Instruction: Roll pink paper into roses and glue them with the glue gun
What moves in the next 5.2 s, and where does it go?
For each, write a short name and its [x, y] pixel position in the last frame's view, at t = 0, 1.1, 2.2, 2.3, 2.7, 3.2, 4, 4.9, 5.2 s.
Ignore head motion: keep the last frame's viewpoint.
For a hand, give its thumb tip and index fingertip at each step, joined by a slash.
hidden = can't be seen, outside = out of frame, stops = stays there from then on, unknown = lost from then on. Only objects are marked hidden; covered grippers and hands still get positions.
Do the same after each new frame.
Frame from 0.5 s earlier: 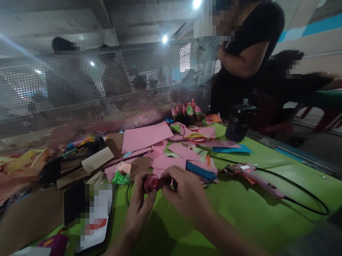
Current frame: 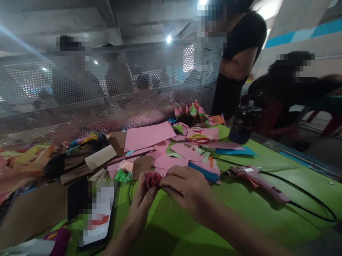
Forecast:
left hand: [157, 183]/[157, 178] [158, 185]/[161, 183] [159, 186]/[162, 185] [158, 186]/[162, 183] [158, 185]/[163, 183] [157, 183]/[163, 181] [158, 182]/[163, 178] [159, 184]/[163, 181] [159, 184]/[162, 183]
right hand: [162, 186]/[160, 187] [167, 183]/[161, 187] [169, 186]/[165, 190] [170, 185]/[166, 190] [171, 186]/[168, 191] [171, 184]/[167, 189] [167, 190]/[166, 191] [166, 189]/[163, 193] [166, 189]/[163, 193]

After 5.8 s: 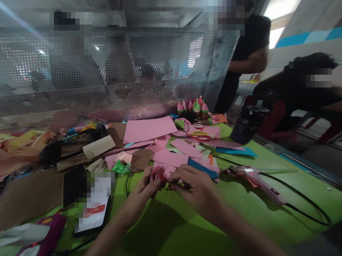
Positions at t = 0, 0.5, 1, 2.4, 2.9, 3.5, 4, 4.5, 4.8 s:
right hand: [171, 184]/[168, 185] [170, 181]/[169, 185] [197, 173]/[198, 175] [167, 185]/[163, 186] [170, 182]/[167, 189] [171, 185]/[166, 189] [169, 186]/[166, 190] [169, 187]/[167, 188] [173, 187]/[170, 186]

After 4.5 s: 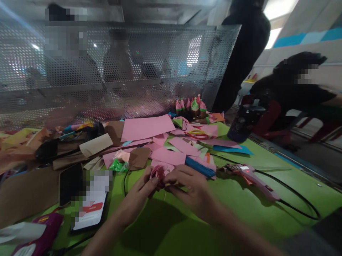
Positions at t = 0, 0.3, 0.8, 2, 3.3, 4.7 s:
rolled pink paper rose: [158, 174] [158, 175] [160, 176] [164, 178] [169, 186] [171, 189]
left hand: [158, 175]/[161, 168] [159, 176]/[162, 170] [163, 182]/[164, 178] [166, 185]/[167, 172] [167, 192]/[170, 177] [166, 194]/[166, 169]
right hand: [167, 184]/[164, 185] [170, 184]/[168, 183] [167, 183]/[165, 185] [172, 173]/[169, 172] [175, 181]/[169, 178] [173, 182]/[163, 179]

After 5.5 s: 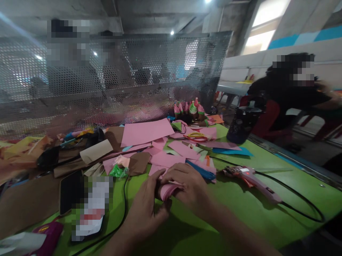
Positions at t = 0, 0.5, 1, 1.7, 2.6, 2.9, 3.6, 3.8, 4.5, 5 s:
rolled pink paper rose: [168, 190] [157, 176] [157, 174] [157, 176] [158, 176] stops
left hand: [168, 199]/[165, 173] [158, 180]/[158, 167] [155, 178]/[160, 170] [159, 180]/[161, 175] [157, 180]/[160, 178] [157, 181]/[162, 170] [155, 182]/[159, 172] [155, 181]/[159, 171] [156, 183]/[162, 171] [155, 183]/[161, 173]
right hand: [169, 185]/[162, 184] [166, 180]/[165, 180] [167, 179]/[164, 178] [165, 183]/[162, 186] [163, 186]/[163, 189] [164, 186]/[163, 189] [166, 184]/[164, 188] [169, 183]/[167, 186] [169, 189]/[163, 188] [177, 184]/[169, 184]

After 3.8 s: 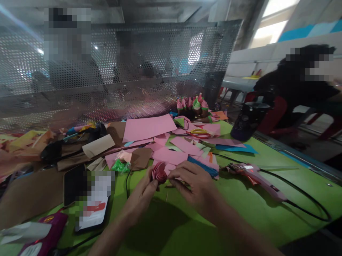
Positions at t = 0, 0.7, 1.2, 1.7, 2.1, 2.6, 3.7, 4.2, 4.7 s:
pink hot glue gun: [254, 176] [254, 176] [254, 176] [254, 176] [254, 177] hidden [187, 177] stops
right hand: [172, 179]/[169, 181] [172, 184]/[165, 184] [180, 180]/[172, 180] [261, 179]/[262, 174] [254, 185]/[255, 180] unknown

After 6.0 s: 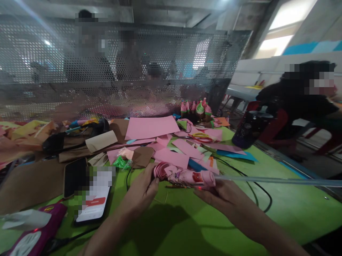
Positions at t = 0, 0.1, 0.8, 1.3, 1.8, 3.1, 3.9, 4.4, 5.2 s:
pink hot glue gun: [193, 178] [192, 178] [193, 178] [246, 167] [258, 180] stops
right hand: [193, 187]/[192, 192] [193, 186]/[192, 190] [194, 186]/[193, 191] [243, 173]/[246, 186] [259, 180]/[270, 192] [166, 177]/[165, 180] [168, 179]/[168, 182] [172, 177]/[167, 179] [173, 186]/[172, 189]

